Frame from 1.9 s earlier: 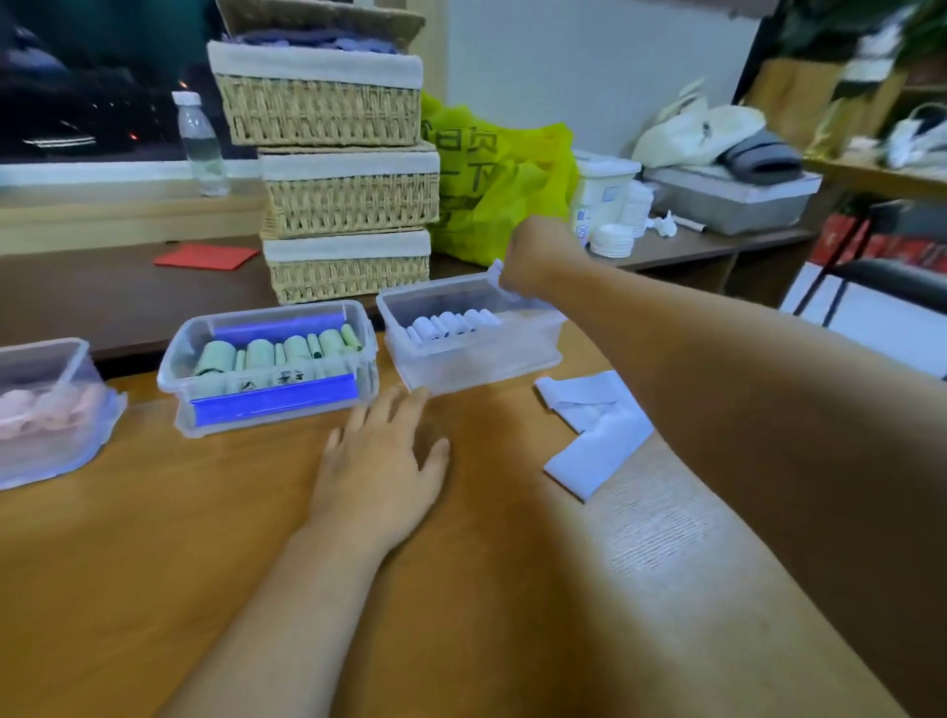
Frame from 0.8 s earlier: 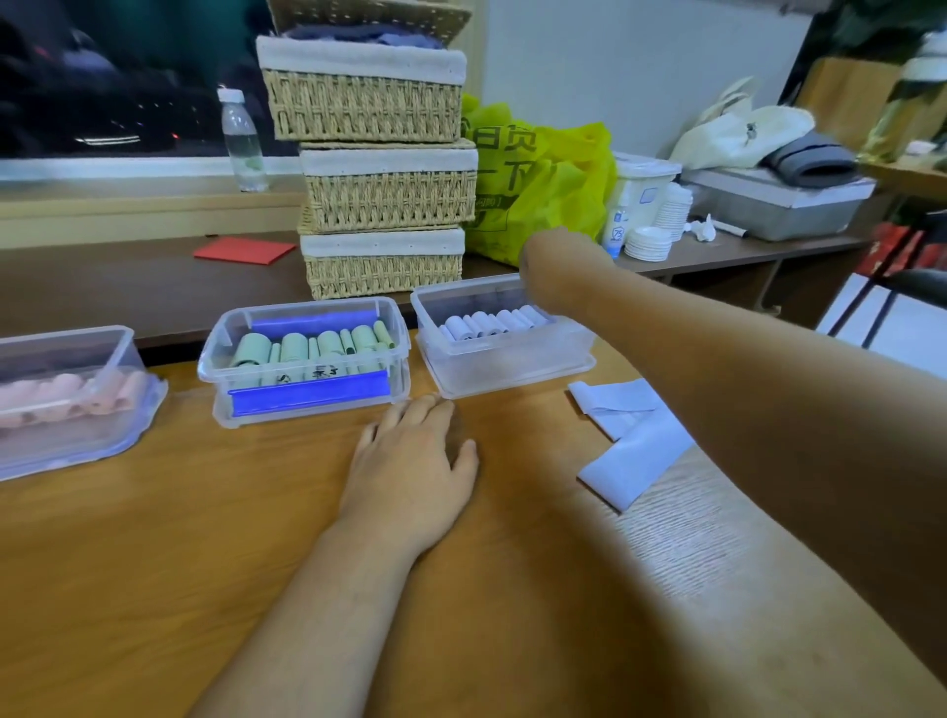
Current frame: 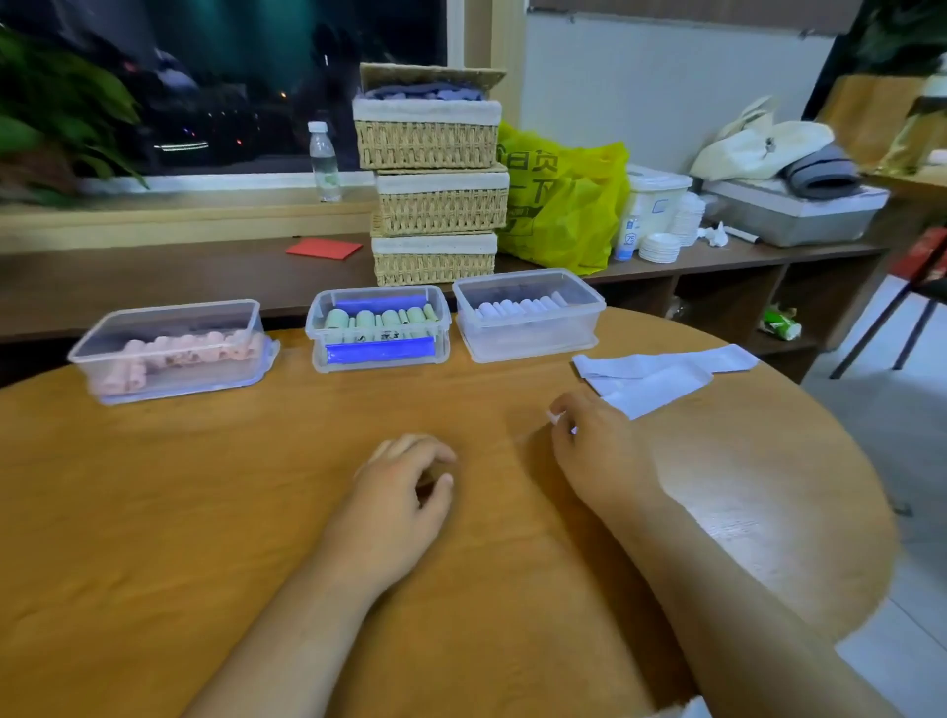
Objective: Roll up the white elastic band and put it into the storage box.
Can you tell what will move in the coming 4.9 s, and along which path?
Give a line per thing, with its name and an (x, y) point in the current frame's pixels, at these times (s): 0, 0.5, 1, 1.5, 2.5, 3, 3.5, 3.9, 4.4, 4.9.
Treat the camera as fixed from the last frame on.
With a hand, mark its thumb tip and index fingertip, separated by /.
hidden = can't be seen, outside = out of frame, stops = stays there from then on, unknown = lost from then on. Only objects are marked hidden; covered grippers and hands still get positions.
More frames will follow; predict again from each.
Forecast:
white elastic band: (654, 389) (399, 519) (385, 523) (377, 499) (385, 490) stops
left hand: (445, 476)/(455, 462) (389, 518)/(376, 533) (357, 548)/(367, 540) (361, 533)/(365, 524) (371, 623)/(375, 582) (372, 594)/(383, 577) (377, 604)/(384, 588) (375, 597)/(382, 570) (377, 593)/(381, 543) (376, 591)/(394, 540)
right hand: (569, 418)/(557, 421) (492, 479)/(471, 465) (477, 483)/(447, 480) (465, 498)/(462, 508) (409, 627)/(402, 570) (411, 577)/(408, 572) (413, 588)/(410, 587) (413, 574)/(408, 571) (418, 571)/(406, 562) (418, 571)/(402, 562)

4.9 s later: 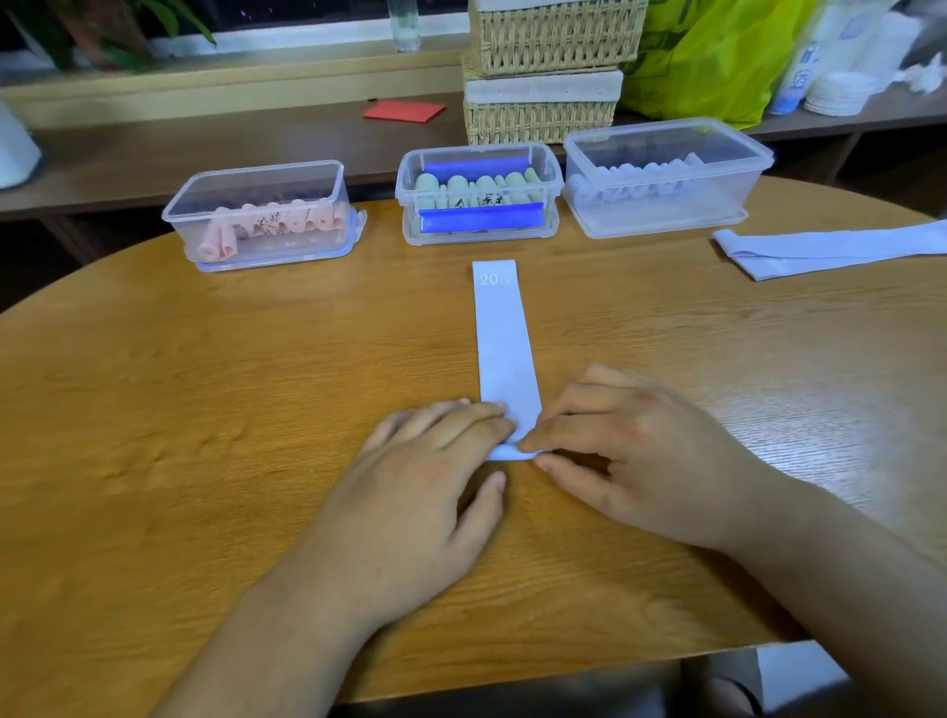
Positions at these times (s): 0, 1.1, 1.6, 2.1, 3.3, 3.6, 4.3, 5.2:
left hand: (501, 470)/(514, 421) (467, 449)/(496, 375) (467, 466)/(518, 428) (468, 464)/(508, 426) (466, 463)/(501, 422) (476, 458)/(505, 417) (482, 451)/(488, 358) (478, 450)/(496, 364)
right hand: (545, 454)/(525, 444) (541, 430)/(524, 417) (549, 457)/(528, 442) (546, 428)/(521, 426) (556, 441)/(537, 421) (554, 410)/(528, 392) (546, 399)/(529, 377) (555, 417)/(527, 385)

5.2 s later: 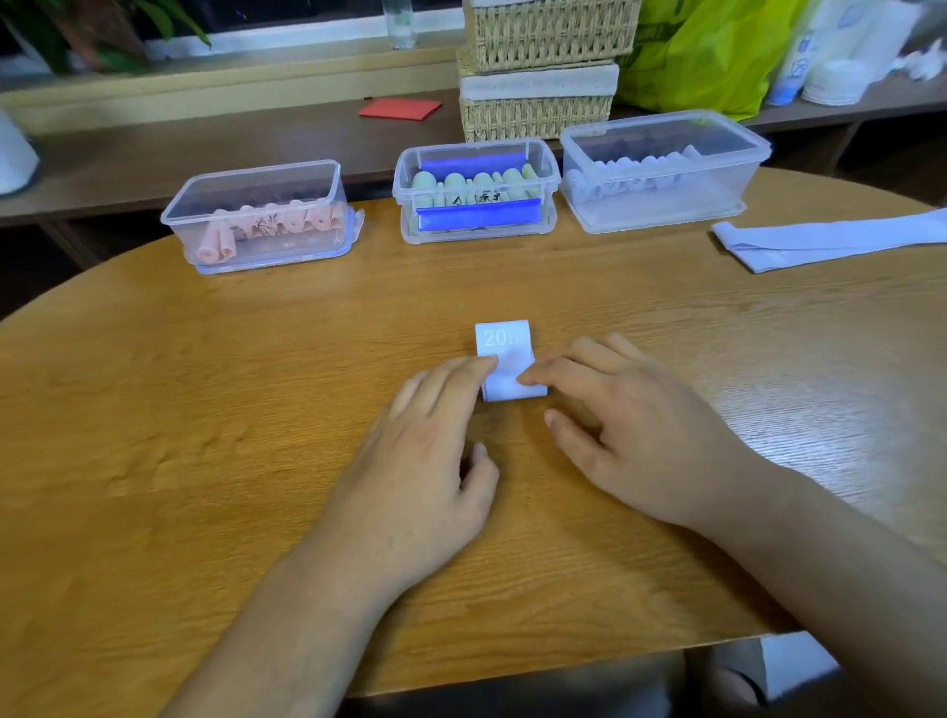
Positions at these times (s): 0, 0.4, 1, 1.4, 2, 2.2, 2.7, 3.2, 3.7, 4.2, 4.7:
white elastic band: (507, 363) (504, 350) (508, 324) (534, 329) (492, 395) (492, 402) (503, 389) (557, 364) (680, 135) (597, 167) (590, 191)
left hand: (479, 447)/(496, 361) (488, 442)/(506, 347) (451, 418)/(446, 320) (498, 407)/(467, 306) (536, 444)/(501, 340) (516, 444)/(499, 355) (527, 433)/(501, 350) (554, 423)/(517, 304) (570, 271)/(567, 224) (569, 259)/(557, 216) (572, 259)/(556, 224)
right hand: (555, 413)/(526, 382) (549, 399)/(521, 369) (503, 333)/(515, 327) (541, 325)/(510, 333) (506, 385)/(462, 397) (501, 386)/(477, 398) (495, 396)/(504, 382) (555, 375)/(561, 354) (682, 141)/(682, 141) (613, 161)/(631, 157) (605, 176)/(612, 175)

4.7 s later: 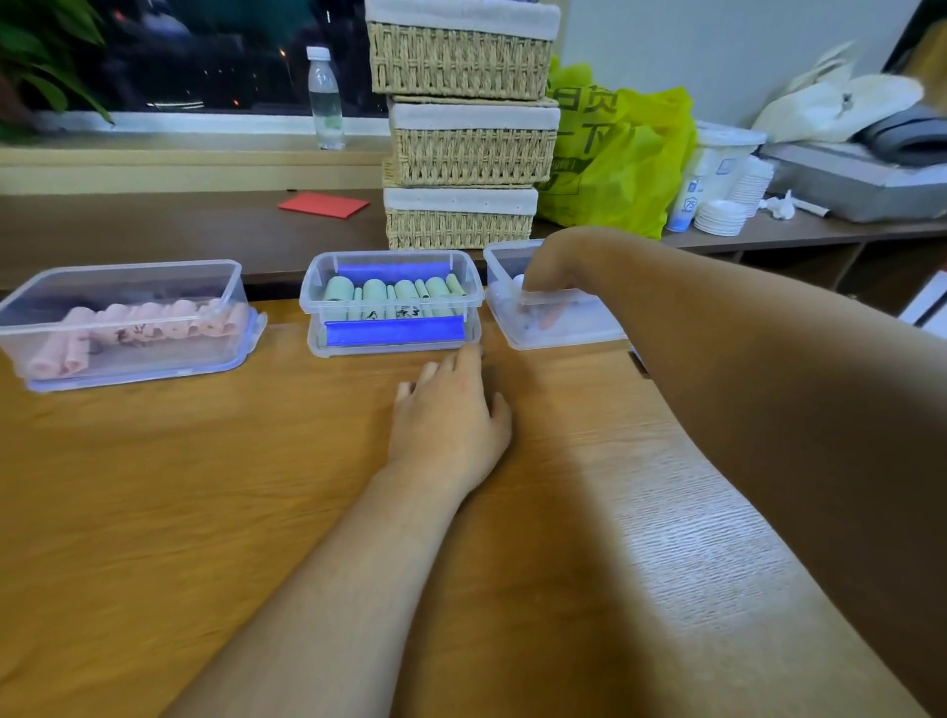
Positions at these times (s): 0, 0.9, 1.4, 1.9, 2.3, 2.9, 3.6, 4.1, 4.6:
white elastic band: (773, 374) (773, 374) (803, 359) (548, 445) (485, 561) (467, 548) (418, 517) (449, 592) (447, 620)
left hand: (497, 385)/(480, 345) (497, 390)/(487, 347) (502, 394)/(491, 352) (394, 498)/(418, 431) (419, 620)/(417, 618) (447, 635)/(422, 650) (386, 599)/(388, 597) (360, 570)/(362, 519) (407, 609)/(405, 540)
right hand: (529, 295)/(535, 292) (640, 325)/(631, 322) (679, 347)/(674, 361) (491, 479)/(475, 486) (476, 579)/(464, 586) (530, 526)/(501, 514) (487, 436)/(448, 401) (562, 533)/(506, 520) (544, 612)/(498, 597)

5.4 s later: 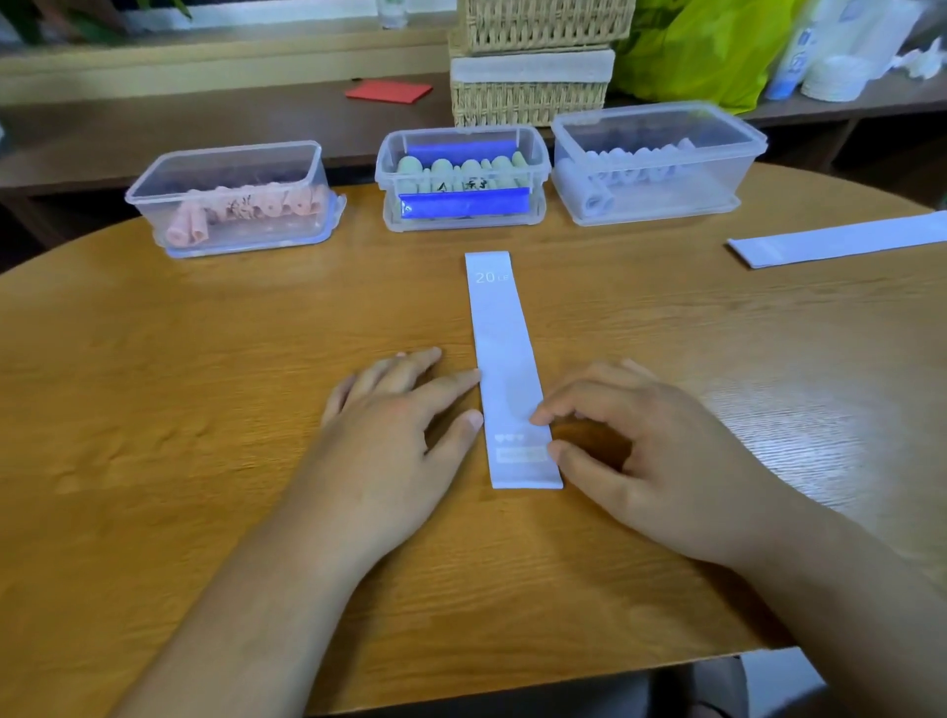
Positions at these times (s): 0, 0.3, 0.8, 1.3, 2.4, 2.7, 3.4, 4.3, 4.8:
white elastic band: (507, 364) (507, 365) (505, 359) (506, 368) (503, 355) (503, 348) (500, 336) (510, 355) (508, 342)
left hand: (478, 406)/(484, 359) (476, 441)/(495, 414) (499, 466)/(521, 440) (501, 483)/(521, 466) (492, 459)/(499, 410) (497, 462)/(512, 415) (485, 435)/(480, 355) (487, 446)/(503, 408) (488, 436)/(487, 341)
right hand: (561, 446)/(538, 423) (539, 489)/(525, 433) (538, 438)/(535, 435) (546, 478)/(545, 469) (547, 446)/(524, 431) (556, 433)/(527, 408) (539, 405)/(519, 389) (554, 409)/(532, 394) (566, 422)/(523, 385)

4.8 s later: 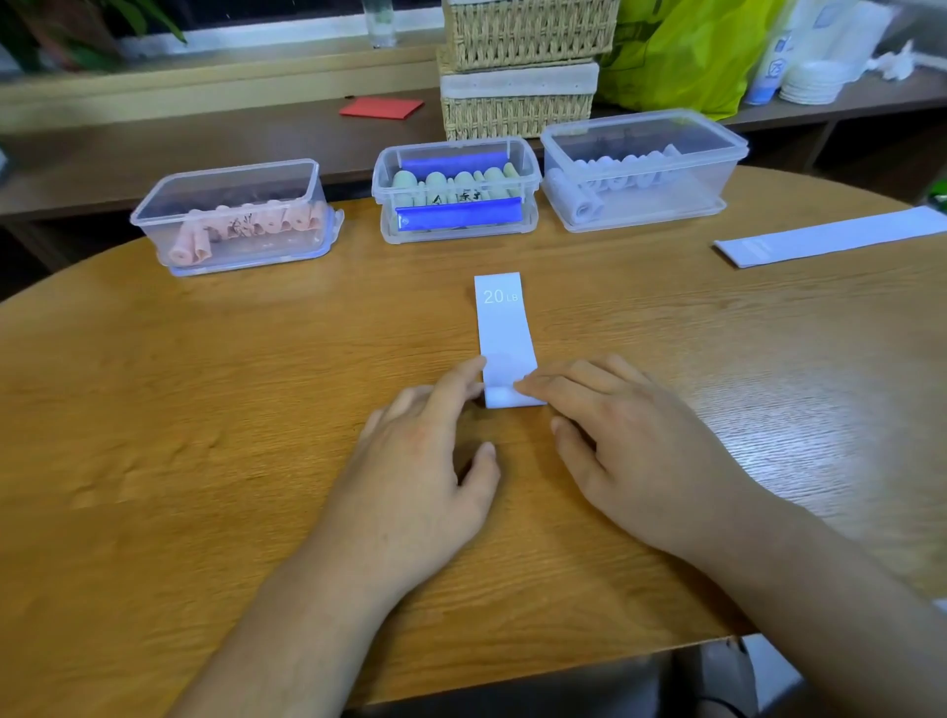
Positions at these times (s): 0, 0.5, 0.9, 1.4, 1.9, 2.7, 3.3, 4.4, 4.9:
white elastic band: (506, 346) (513, 364) (514, 372) (512, 361) (524, 383) (535, 370) (536, 412) (537, 364) (527, 376)
left hand: (490, 438)/(486, 346) (478, 445)/(487, 362) (455, 465)/(507, 416) (460, 452)/(501, 376) (462, 442)/(488, 360) (476, 447)/(509, 357) (462, 445)/(505, 384) (473, 450)/(502, 364) (456, 429)/(477, 346)
right hand: (564, 422)/(522, 387) (543, 420)/(523, 402) (547, 425)/(522, 403) (550, 434)/(530, 398) (552, 432)/(539, 411) (558, 425)/(541, 390) (555, 447)/(542, 423) (541, 393)/(550, 364) (538, 373)/(530, 360)

